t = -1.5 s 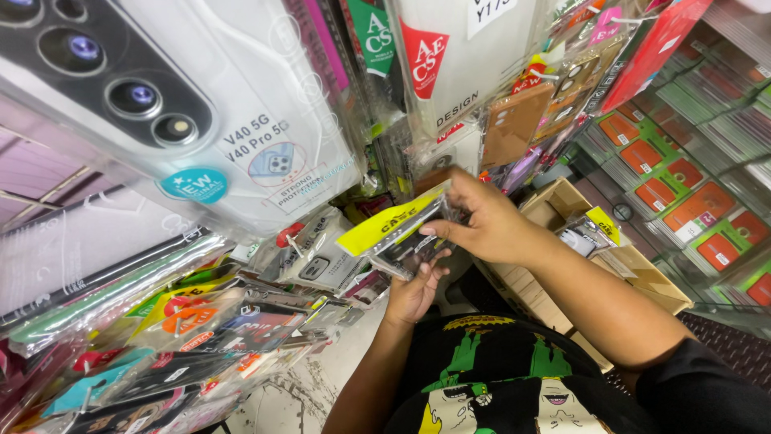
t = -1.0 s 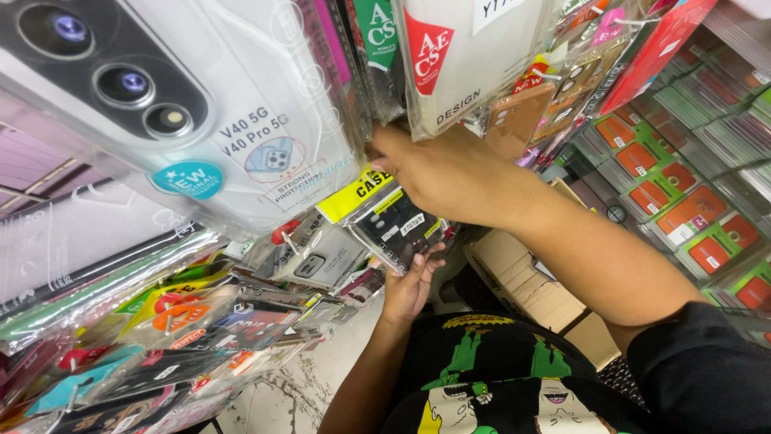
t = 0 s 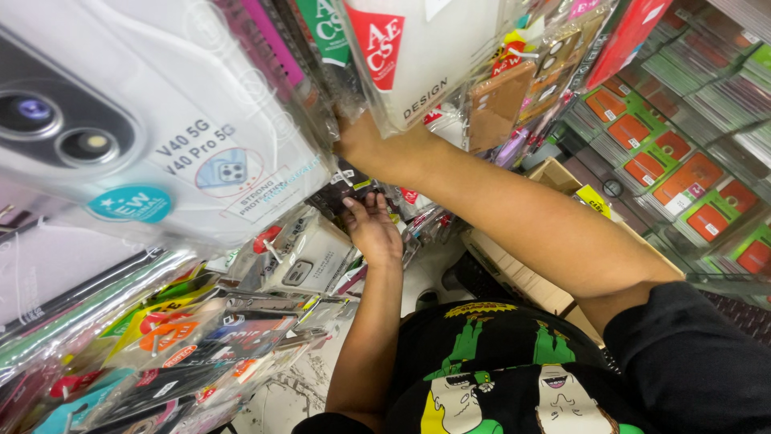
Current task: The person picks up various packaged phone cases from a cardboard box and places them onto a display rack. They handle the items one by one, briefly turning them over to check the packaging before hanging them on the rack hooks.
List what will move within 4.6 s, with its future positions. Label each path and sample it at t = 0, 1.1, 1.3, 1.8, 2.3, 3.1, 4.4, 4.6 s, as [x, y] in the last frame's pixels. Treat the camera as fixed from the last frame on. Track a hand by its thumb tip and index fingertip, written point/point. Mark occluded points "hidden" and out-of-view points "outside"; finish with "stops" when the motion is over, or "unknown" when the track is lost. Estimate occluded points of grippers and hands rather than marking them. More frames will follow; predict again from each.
black phone case in yellow-topped packet: [351, 193] [308, 177] stops
leopard-print phone case in clear packet: [577, 205] [577, 205] [577, 205] [552, 206] [554, 214] [633, 185] [596, 149] [603, 153]
left hand: [346, 203]/[350, 196] [444, 215]/[446, 215] [506, 207]/[505, 207] [530, 214]/[530, 212] [539, 223]/[543, 221] [593, 249]/[611, 208] [543, 205]/[532, 202] [544, 208]/[536, 204]
right hand: [340, 129]/[330, 104] [555, 188]/[553, 180] [601, 210]/[599, 203] [560, 218]/[570, 209] [555, 219]/[561, 218] [632, 191]/[629, 179] [571, 228]/[587, 193] [559, 221]/[580, 198]

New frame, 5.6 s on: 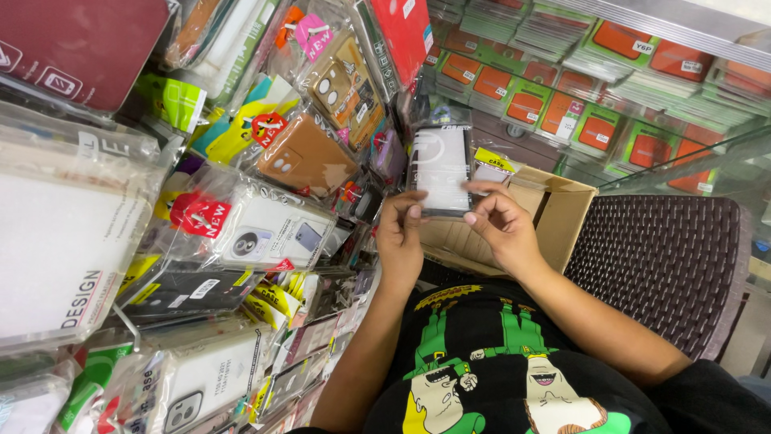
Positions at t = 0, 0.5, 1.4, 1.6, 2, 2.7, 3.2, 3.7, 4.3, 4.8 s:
leopard-print phone case in clear packet: [441, 164] [451, 148] [464, 153] [469, 153] [469, 156] [476, 144] [398, 170] [291, 301] [258, 310] [232, 294]
left hand: [417, 204]/[418, 205] [426, 215]/[414, 216] [430, 205]/[430, 197] [439, 210]/[429, 197] [428, 202]/[429, 195] [419, 216]/[412, 187] [411, 238]/[395, 228] [344, 307]/[327, 303] [309, 316]/[295, 310] [273, 301]/[275, 293]
right hand: [469, 217]/[478, 220] [473, 220]/[491, 233] [461, 225]/[463, 186] [465, 223]/[468, 184] [461, 222]/[466, 188] [464, 210]/[473, 180] [442, 232]/[436, 201] [258, 286]/[255, 275] [188, 309]/[172, 300] [167, 296]/[119, 300]

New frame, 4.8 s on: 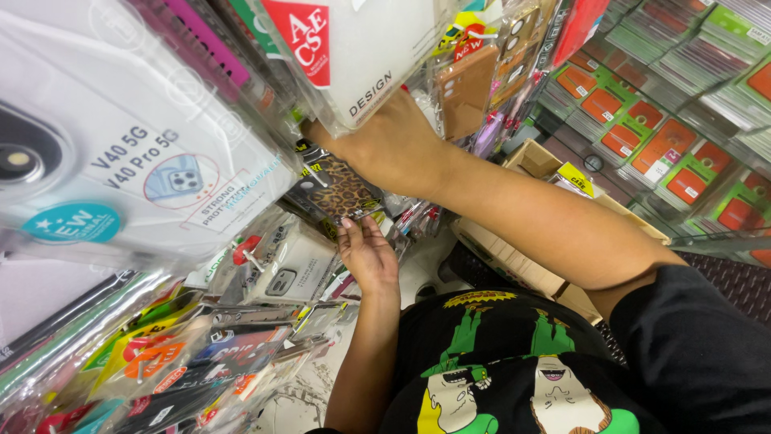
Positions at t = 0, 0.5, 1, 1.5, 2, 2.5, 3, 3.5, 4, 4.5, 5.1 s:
leopard-print phone case in clear packet: [335, 188] [317, 197] [309, 186] stops
maroon phone case in yellow-topped packet: [572, 183] [572, 183] [572, 183] [572, 183] [572, 183] [568, 158] [575, 164] [574, 143] [513, 165] [442, 202] [345, 228]
left hand: [344, 222]/[345, 217] [339, 223]/[335, 219] [340, 201]/[327, 196] [401, 217]/[394, 211] [520, 195]/[521, 193] [527, 200]/[528, 198] [510, 200]/[495, 190] [535, 223]/[498, 146] [476, 222]/[480, 214] [440, 239]/[433, 224] [379, 245]/[365, 232]
right hand: [333, 140]/[304, 123] [336, 164]/[318, 149] [350, 171]/[325, 146] [560, 152]/[556, 138] [589, 188]/[592, 174] [575, 173]/[574, 168] [611, 170]/[612, 167] [628, 138]/[627, 133] [583, 128]/[603, 88] [473, 160]/[467, 149] [329, 194]/[322, 184]

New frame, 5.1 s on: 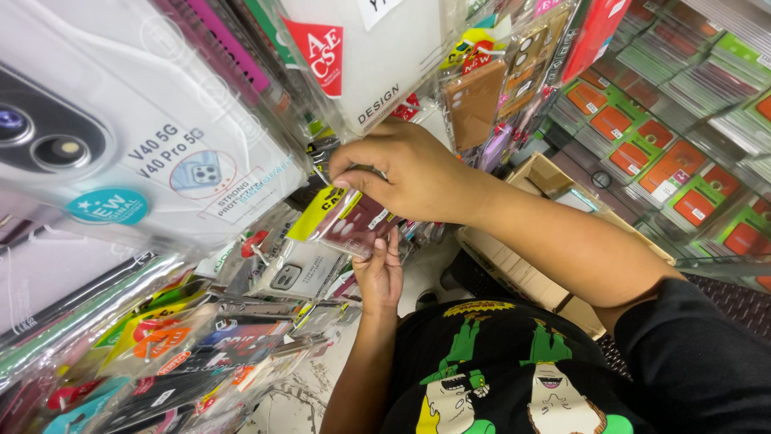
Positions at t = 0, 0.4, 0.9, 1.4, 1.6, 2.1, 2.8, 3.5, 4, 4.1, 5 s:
maroon phone case in yellow-topped packet: [352, 219] [340, 211] [314, 198] [325, 185] [325, 185] [325, 185] [325, 185] [325, 185] [325, 185] [325, 185] hidden
teal phone case in clear packet: [576, 201] [576, 201] [576, 201] [576, 201] [576, 201] [576, 201] [575, 194] [525, 214] [397, 215] [374, 224] [343, 211]
left hand: [381, 240]/[370, 227] [366, 234]/[361, 223] [341, 224]/[340, 214] [358, 237]/[374, 225] [428, 219]/[432, 218] [530, 209]/[533, 209] [538, 211]/[522, 202] [483, 216]/[489, 215] [400, 248]/[397, 227] [392, 255]/[390, 237] [375, 232]/[394, 235]
right hand: [342, 184]/[337, 174] [326, 167]/[325, 155] [305, 156]/[290, 131] [552, 156]/[552, 146] [603, 184]/[607, 177] [593, 212]/[597, 193] [614, 187]/[616, 182] [598, 173]/[590, 165] [426, 179]/[416, 169] [393, 193]/[380, 183] [347, 173]/[338, 162]

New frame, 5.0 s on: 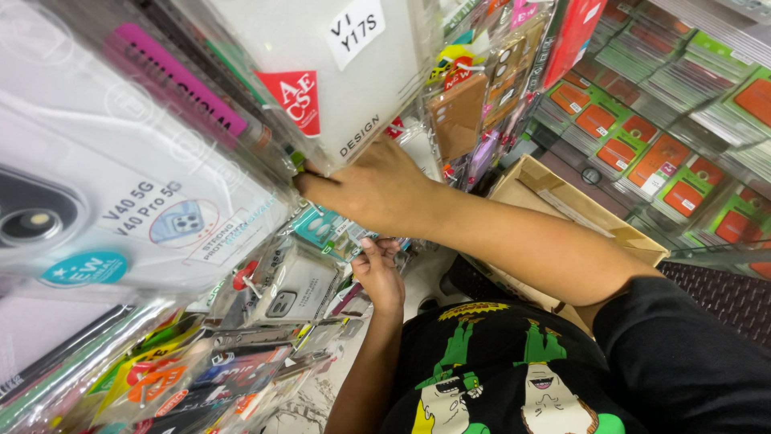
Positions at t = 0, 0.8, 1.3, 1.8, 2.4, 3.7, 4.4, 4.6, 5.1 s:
bunch of packaged cases with dark purple patterned front case: [497, 110] [497, 110] [497, 110] [497, 110] [498, 108] [513, 113] [564, 189] [565, 198] [641, 184]
left hand: [365, 242]/[384, 243] [440, 243]/[441, 240] [490, 193]/[489, 183] [522, 141]/[497, 123] [507, 108]/[486, 102] [539, 116]/[502, 103] [590, 173]/[562, 142] [588, 173]/[555, 147] [659, 197]/[621, 135]
right hand: [321, 194]/[310, 185] [429, 225]/[422, 208] [562, 211]/[564, 196] [559, 154]/[562, 132] [516, 100]/[526, 68] [539, 109]/[539, 74] [598, 188]/[607, 145] [592, 199]/[606, 155] [681, 183]/[708, 138]

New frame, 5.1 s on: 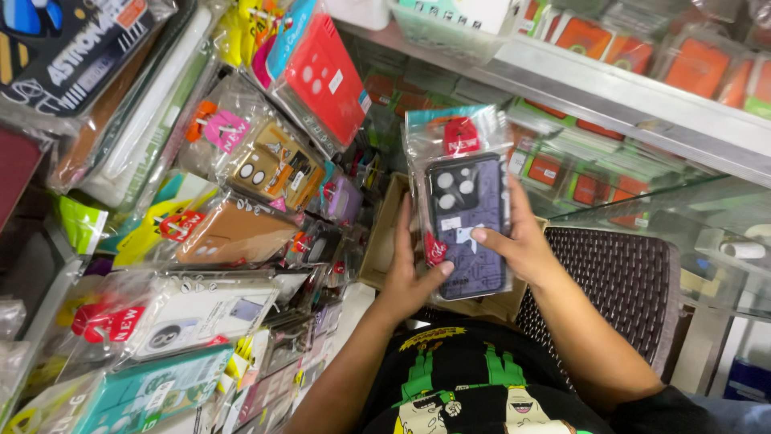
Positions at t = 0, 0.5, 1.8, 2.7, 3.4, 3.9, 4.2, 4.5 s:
bunch of packaged cases with dark purple patterned front case: [465, 217] [598, 47] [555, 43] stops
bunch of packaged cases with lilac front case: [342, 198] [342, 198] [342, 198] [335, 207] [356, 216] [412, 237] [438, 231] [687, 101]
left hand: [450, 262]/[407, 196] [555, 208]/[568, 128] [430, 175]/[400, 144] [341, 227]/[303, 218] [355, 227]/[307, 218] [402, 260]/[371, 218] [440, 251]/[402, 194] [547, 211]/[515, 121]
right hand: [475, 230]/[494, 167] [652, 30]/outside [603, 174]/[635, 147] [333, 185]/[322, 178] [339, 204]/[333, 196] [410, 195]/[404, 181] [442, 267]/[479, 181] [672, 151]/[769, 65]

